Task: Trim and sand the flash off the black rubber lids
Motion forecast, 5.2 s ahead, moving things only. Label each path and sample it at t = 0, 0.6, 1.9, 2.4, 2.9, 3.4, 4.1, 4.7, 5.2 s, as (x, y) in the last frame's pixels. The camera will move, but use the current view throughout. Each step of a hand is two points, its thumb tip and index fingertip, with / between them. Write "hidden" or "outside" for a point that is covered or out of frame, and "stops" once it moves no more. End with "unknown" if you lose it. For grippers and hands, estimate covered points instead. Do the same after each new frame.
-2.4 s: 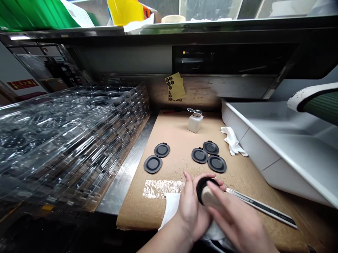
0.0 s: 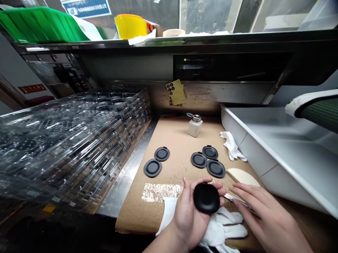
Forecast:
black rubber lid: (206, 198) (205, 198) (170, 168) stops
black rubber lid: hidden hidden outside (210, 199) (203, 193) (206, 186) (204, 193) (202, 186) (206, 194)
cream half-round sanding pad: (243, 179) (243, 179) (243, 179) (243, 179) (242, 178) (206, 205) (216, 207) (207, 196) (223, 195)
left hand: (184, 178)/(210, 180) (187, 177)/(208, 176) (207, 186)/(208, 179) (227, 223)/(214, 184) (194, 181)/(203, 174) (196, 178)/(211, 180) (196, 178)/(210, 180) (197, 179)/(211, 180) (194, 178)/(206, 179)
right hand: (238, 206)/(232, 191) (212, 186)/(209, 183) outside (209, 189)/(205, 168) (248, 184)/(245, 173) (224, 208)/(210, 198) (229, 212)/(217, 198) (225, 203)/(214, 193) unknown

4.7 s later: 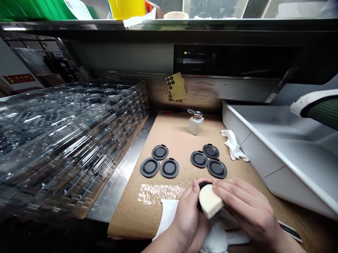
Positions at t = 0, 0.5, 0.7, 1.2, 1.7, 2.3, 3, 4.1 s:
black rubber lid: (204, 190) (209, 198) (207, 197) (205, 194) (205, 196) (207, 194) (201, 201) (205, 201)
cream half-round sanding pad: (210, 201) (227, 200) (233, 200) (213, 205) (221, 202) (201, 209) (204, 188) (226, 205)
left hand: (199, 182)/(214, 183) (195, 180)/(209, 181) (194, 180)/(207, 181) (193, 181)/(206, 181) (194, 180)/(206, 181) (184, 178)/(211, 185) (190, 180)/(210, 175) (184, 178)/(210, 183)

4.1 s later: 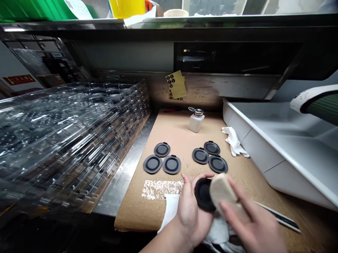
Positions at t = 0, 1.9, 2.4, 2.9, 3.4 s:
cream half-round sanding pad: (224, 195) (267, 195) (266, 199) (221, 197) (217, 214)
right hand: (223, 204)/(224, 178) (266, 203)/(261, 180) (251, 202)/(244, 187) (219, 205)/(209, 186) (215, 209)/(207, 190)

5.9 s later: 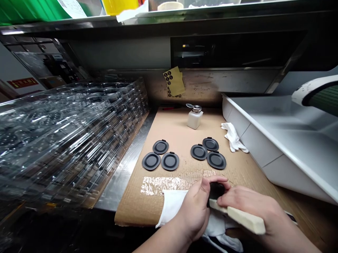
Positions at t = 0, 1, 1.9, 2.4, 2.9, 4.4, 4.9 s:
black rubber lid: (215, 191) (207, 188) (230, 206) (230, 205) (230, 205) (172, 148) (172, 147)
cream half-round sanding pad: (240, 217) (243, 164) stops
silver and black utility knife: (290, 217) (290, 217) (269, 211) (270, 210) (272, 212) hidden (270, 194)
left hand: (206, 177)/(227, 183) (192, 173)/(208, 168) (252, 233)/(241, 191) (252, 230)/(241, 192) (251, 230)/(240, 191) unknown
right hand: (227, 213)/(217, 210) (235, 185)/(236, 170) (289, 229)/(269, 210) (284, 222)/(265, 209) (286, 223)/(263, 209) (175, 141)/(179, 139) (259, 85)/(265, 85)

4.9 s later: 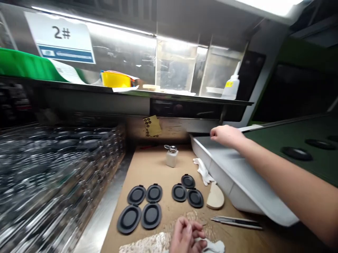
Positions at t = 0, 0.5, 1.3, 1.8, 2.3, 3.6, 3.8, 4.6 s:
black rubber lid: hidden (266, 142) (196, 235) (196, 237) (197, 233) (196, 230) (196, 240) (194, 236)
cream half-round sanding pad: (215, 197) (215, 197) (217, 199) (218, 220) outside outside (209, 239) (207, 243)
right hand: (213, 136)/(215, 135) (257, 140)/(255, 136) (215, 210)/(212, 199) unknown

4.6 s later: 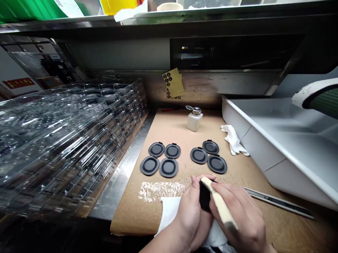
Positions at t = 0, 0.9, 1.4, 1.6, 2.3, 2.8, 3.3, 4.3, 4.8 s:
black rubber lid: (205, 194) (207, 196) (213, 199) (213, 196) (212, 198) (211, 195) (215, 200) (209, 196) (207, 197)
cream half-round sanding pad: (220, 204) (226, 209) (243, 211) (235, 215) (266, 194) (236, 216) (249, 213) (242, 163) (241, 168)
silver and black utility knife: (276, 202) (276, 202) (276, 202) (276, 202) (276, 202) (276, 202) (276, 202) (276, 202) (254, 195)
left hand: (195, 177)/(213, 179) (190, 175)/(211, 180) (194, 178)/(220, 185) (197, 178)/(218, 186) (197, 178)/(215, 182) (199, 178)/(215, 180) (203, 180)/(218, 181) (190, 177)/(210, 176) (193, 178)/(207, 179)
right hand: (215, 202)/(210, 185) (223, 207)/(213, 195) (235, 213)/(224, 206) (223, 217)/(213, 212) (243, 192)/(242, 179) (237, 217)/(224, 193) (244, 206)/(226, 194) (250, 171)/(237, 160) (255, 202)/(253, 187)

